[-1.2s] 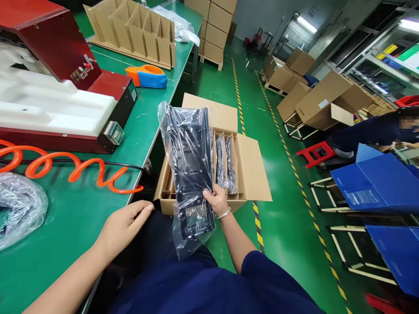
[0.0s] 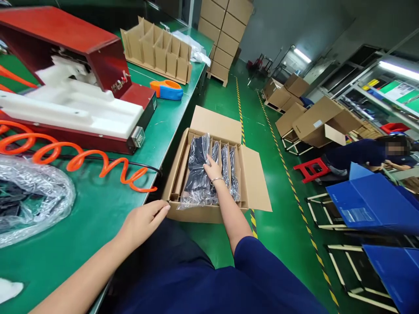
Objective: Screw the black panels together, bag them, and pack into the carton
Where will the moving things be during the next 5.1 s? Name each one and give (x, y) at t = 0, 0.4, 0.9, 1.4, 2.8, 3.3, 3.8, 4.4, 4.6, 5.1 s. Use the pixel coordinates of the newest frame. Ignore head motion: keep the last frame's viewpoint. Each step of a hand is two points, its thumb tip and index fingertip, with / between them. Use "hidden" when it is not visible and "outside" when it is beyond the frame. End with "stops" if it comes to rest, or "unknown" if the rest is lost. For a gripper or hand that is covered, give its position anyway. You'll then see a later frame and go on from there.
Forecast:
bagged black panel: (197, 172) (190, 166) stops
bagged black panel: (216, 154) (216, 154) (201, 164) hidden (214, 168) (208, 169) (204, 162) (205, 168) stops
bagged black panel: (226, 170) (226, 170) (226, 170) (226, 170) (226, 170) (226, 170) (226, 170) (215, 170) (219, 172) (223, 170)
right hand: (205, 165)/(206, 155) (186, 171)/(187, 162) (202, 176)/(205, 165) unknown

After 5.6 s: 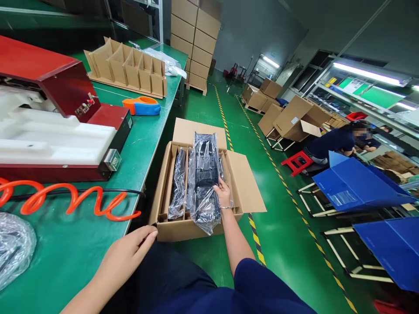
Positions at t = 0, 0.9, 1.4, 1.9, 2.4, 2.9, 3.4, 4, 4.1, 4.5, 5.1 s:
bagged black panel: (211, 170) (211, 170) (211, 170) (211, 170) (211, 170) (214, 183) (223, 178) (221, 178) (220, 178) (219, 177) (217, 180)
right hand: (213, 186)/(214, 177) (216, 185)/(214, 177) (215, 178)/(217, 172) (212, 176)/(210, 169) (203, 183)/(201, 180) (218, 183)/(217, 175) (227, 179)/(226, 171) (222, 182)/(222, 172) (223, 182)/(222, 172) (225, 182)/(223, 170) (224, 177)/(225, 167)

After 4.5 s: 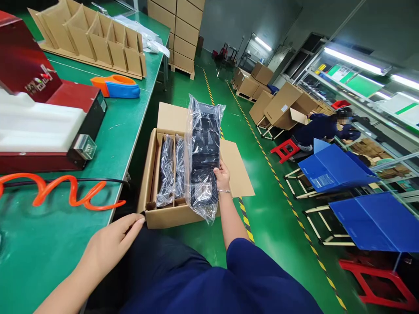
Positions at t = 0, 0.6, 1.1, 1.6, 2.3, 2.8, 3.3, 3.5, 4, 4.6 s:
bagged black panel: (204, 160) (205, 165) (207, 165) (209, 167) (206, 168) (203, 166) stops
bagged black panel: (201, 162) (201, 162) (201, 162) (201, 162) (201, 162) (201, 162) (201, 162) (201, 162) (205, 167) (163, 169)
left hand: (143, 220)/(143, 225) (143, 221)/(144, 225) (144, 220)/(145, 225) (144, 220)/(147, 224) (142, 221)/(146, 224) (143, 221)/(146, 225) (142, 220)/(146, 225) (142, 220)/(147, 224) (143, 220)/(146, 224) (142, 218)/(146, 216)
right hand: (214, 168)/(212, 157) (213, 164)/(214, 154) (217, 167)/(213, 156) (219, 167)/(216, 156) (219, 169)/(216, 159) (216, 162)/(214, 154) (192, 166)/(196, 161) (198, 170)/(200, 165) (215, 172)/(213, 168) (207, 172)/(207, 162)

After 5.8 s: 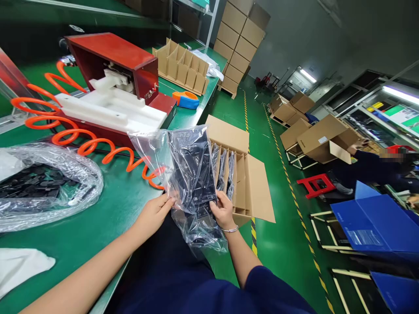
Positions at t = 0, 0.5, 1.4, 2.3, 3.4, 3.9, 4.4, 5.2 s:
bagged black panel: (192, 181) (191, 183) (189, 190) (243, 180) (239, 180) stops
left hand: (176, 198)/(176, 208) (176, 198)/(173, 207) (175, 197)/(175, 204) (182, 211)/(183, 207) (179, 212)/(182, 205) (181, 215)/(185, 210) unknown
right hand: (210, 202)/(209, 190) (209, 202)/(208, 189) (214, 201)/(206, 187) (252, 184)/(249, 173) (235, 203)/(235, 197) (238, 207)/(234, 199) (237, 210)/(232, 203) (245, 202)/(244, 199)

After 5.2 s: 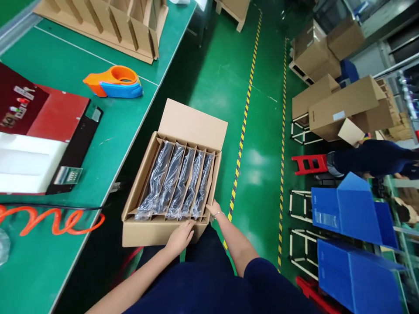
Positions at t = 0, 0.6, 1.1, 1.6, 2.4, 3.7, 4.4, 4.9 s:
bagged black panel: (156, 179) (156, 179) (156, 179) (156, 179) (163, 198) stops
bagged black panel: (171, 178) (171, 178) (171, 178) (171, 178) (171, 178) (166, 186) (171, 193) (171, 193)
bagged black panel: (181, 183) (181, 183) (181, 183) (181, 183) (181, 183) (181, 183) (183, 195) (180, 197)
open cardboard carton with dividers: (175, 188) (180, 190) (182, 188) (190, 198) stops
left hand: (191, 231)/(197, 224) (215, 209)/(209, 209) (211, 208)/(210, 210) (215, 232)/(215, 234) (166, 173)/(165, 171) (160, 174)/(159, 177) (188, 177)/(185, 179) (182, 177)/(179, 179)
right hand: (207, 207)/(208, 201) (223, 183)/(216, 176) (217, 179)/(215, 177) (223, 189)/(219, 187) (176, 162)/(177, 165) (162, 166)/(164, 162) (175, 160)/(176, 161) (197, 165)/(199, 163)

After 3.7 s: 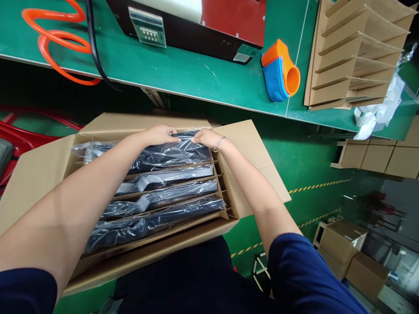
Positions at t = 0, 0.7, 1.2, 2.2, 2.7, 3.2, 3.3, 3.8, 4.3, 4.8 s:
bagged black panel: (164, 154) (155, 162) stops
bagged black panel: (164, 179) (155, 182) (152, 176) (161, 177) stops
bagged black panel: (157, 199) (157, 199) (157, 199) (152, 207) (150, 211) stops
bagged black panel: (154, 223) (154, 223) (154, 223) (139, 225) (147, 218) (155, 222) stops
left hand: (180, 140)/(176, 139) (183, 177)/(180, 173) (182, 171)/(179, 165) (190, 214)/(187, 212) (195, 198)/(180, 203) (190, 204)/(193, 187) (189, 195)/(191, 179) (186, 147)/(193, 137) (184, 143)/(192, 132) (186, 144)/(192, 133)
right hand: (192, 142)/(198, 144) (205, 158)/(203, 157) (204, 188)/(206, 186) (201, 178)/(206, 179) (202, 181)/(206, 182) (201, 184)/(198, 167) (200, 182)/(196, 168) (203, 155)/(200, 148) (203, 155)/(201, 153) (204, 153)/(200, 146)

